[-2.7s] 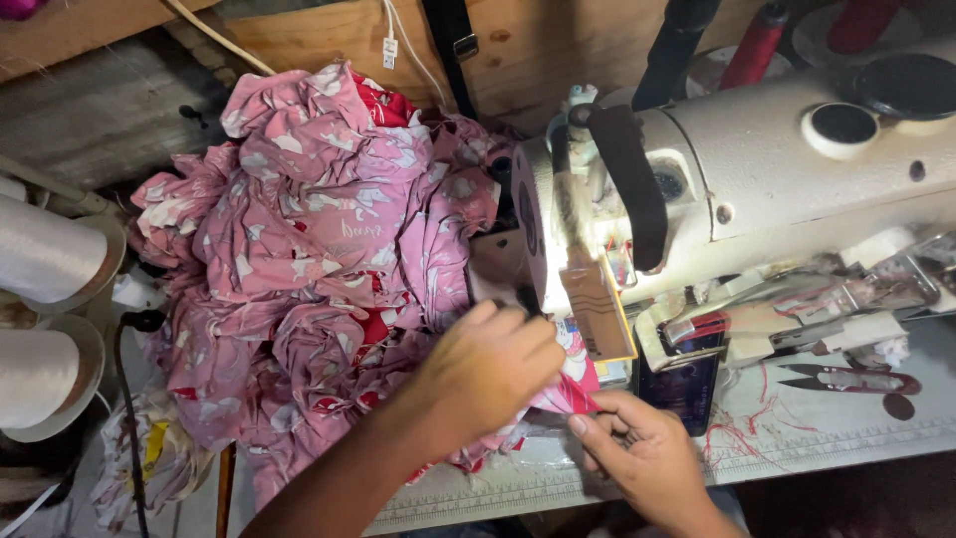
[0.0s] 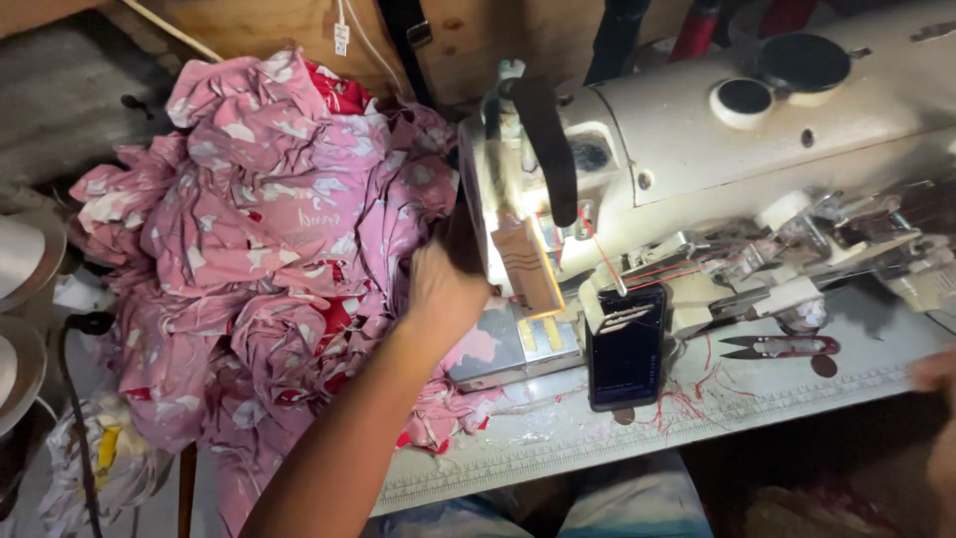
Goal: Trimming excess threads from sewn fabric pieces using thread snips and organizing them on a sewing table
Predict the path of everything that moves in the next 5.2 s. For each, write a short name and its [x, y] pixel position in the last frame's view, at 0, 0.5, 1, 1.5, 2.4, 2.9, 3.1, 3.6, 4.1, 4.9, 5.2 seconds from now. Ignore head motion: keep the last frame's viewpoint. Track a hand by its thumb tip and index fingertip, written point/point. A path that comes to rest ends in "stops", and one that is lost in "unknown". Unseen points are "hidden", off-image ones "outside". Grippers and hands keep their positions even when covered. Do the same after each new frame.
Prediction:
thread snips: [783, 347] [791, 356] [673, 375] [504, 404] [572, 415] [552, 457] [538, 512] [558, 468] [528, 469] [499, 488] [544, 500]
red printed garment with pink reverse side: [445, 392] [433, 396] [385, 386] [384, 391] [390, 407] [406, 403] [414, 408] [410, 402] [410, 404] [403, 404] [399, 405]
left hand: [485, 268]/[475, 249] [410, 319]/[409, 319] [438, 398]/[431, 408] [459, 431]/[452, 446] [494, 461]/[477, 476] [508, 465]/[506, 444] [525, 478]/[529, 462] [506, 433]/[508, 431] [512, 458]/[512, 450] [503, 472]/[506, 465] [495, 477]/[500, 469]

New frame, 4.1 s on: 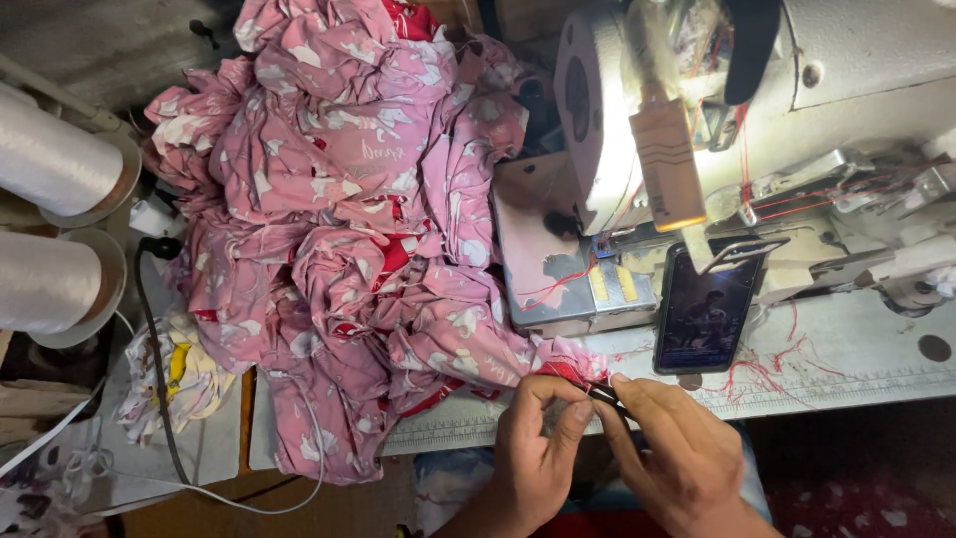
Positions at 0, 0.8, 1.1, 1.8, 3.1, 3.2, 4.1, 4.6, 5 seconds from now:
thread snips: [618, 403] [599, 414] [644, 435] [637, 411] [682, 435] [677, 446] [834, 370] [910, 334] [910, 334]
red printed garment with pink reverse side: [471, 341] [465, 340] [461, 339] [471, 342] [474, 349] [472, 350] [492, 381] [426, 531] outside
left hand: [577, 404]/[574, 397] [568, 415]/[569, 410] [560, 419]/[563, 413] [597, 416]/[593, 394] [603, 415]/[582, 384] [604, 414]/[579, 388] outside/[576, 534] outside/[362, 519] unknown
right hand: [598, 405]/[616, 388] [597, 413]/[609, 401] [612, 412]/[642, 386] [607, 409]/[597, 422] [641, 431]/[644, 402] [646, 450]/[665, 397] [806, 350]/[796, 324] outside outside

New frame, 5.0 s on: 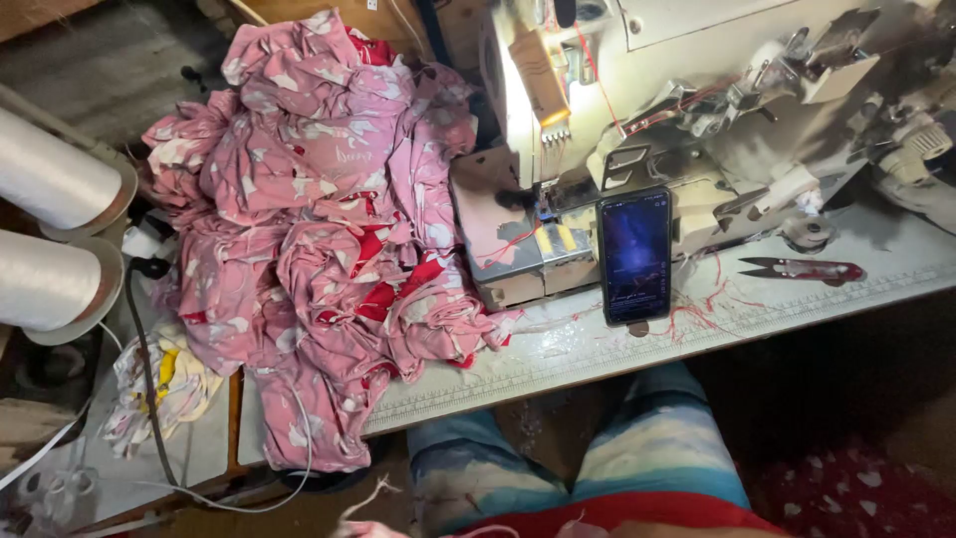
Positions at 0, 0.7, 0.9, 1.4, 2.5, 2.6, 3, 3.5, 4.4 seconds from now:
red printed garment with pink reverse side: [373, 529] [463, 355] [473, 356] [426, 374] [439, 368] [434, 370] [438, 382] [447, 394] [497, 323]
right hand: [566, 529]/outside [663, 292]/[667, 291] [691, 300]/[669, 289] [585, 431]/[588, 433] [592, 428]/[574, 413] [596, 435]/[579, 419] [569, 465]/[554, 426] [584, 462]/[562, 427] [566, 298]/[564, 333]

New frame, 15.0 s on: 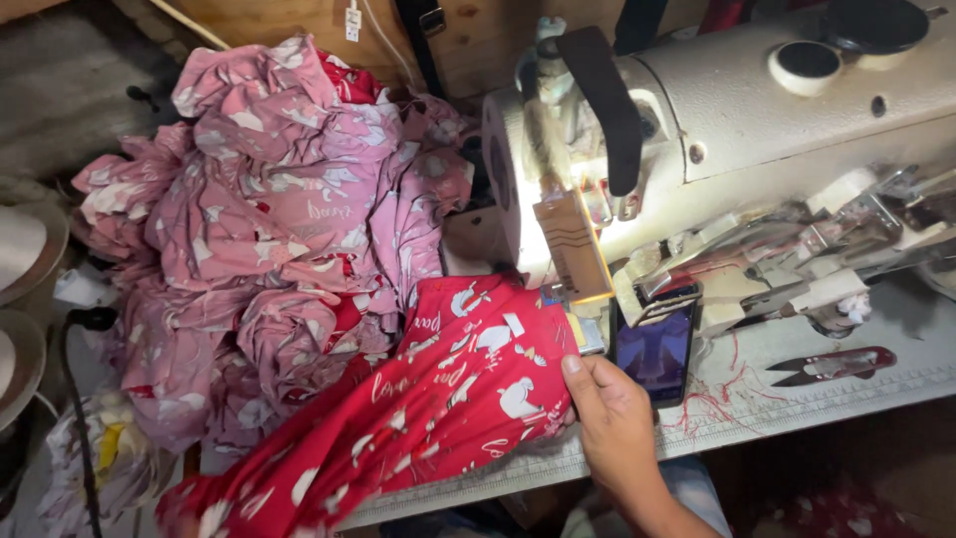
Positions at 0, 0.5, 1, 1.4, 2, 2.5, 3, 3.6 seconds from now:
thread snips: [834, 366] [834, 366] [834, 366] [819, 374] [556, 427] [536, 439] [580, 504] [546, 497]
red printed garment with pink reverse side: [418, 396] [416, 378] [417, 370] [410, 332] [382, 415] [358, 422] [358, 443] [357, 448]
right hand: [570, 361]/[564, 399] [851, 395]/[807, 401] [924, 397]/[880, 399] [804, 378]/[787, 350] [559, 432]/[563, 395] [538, 451]/[531, 426] [534, 507]/[537, 506] [538, 504]/[525, 478]

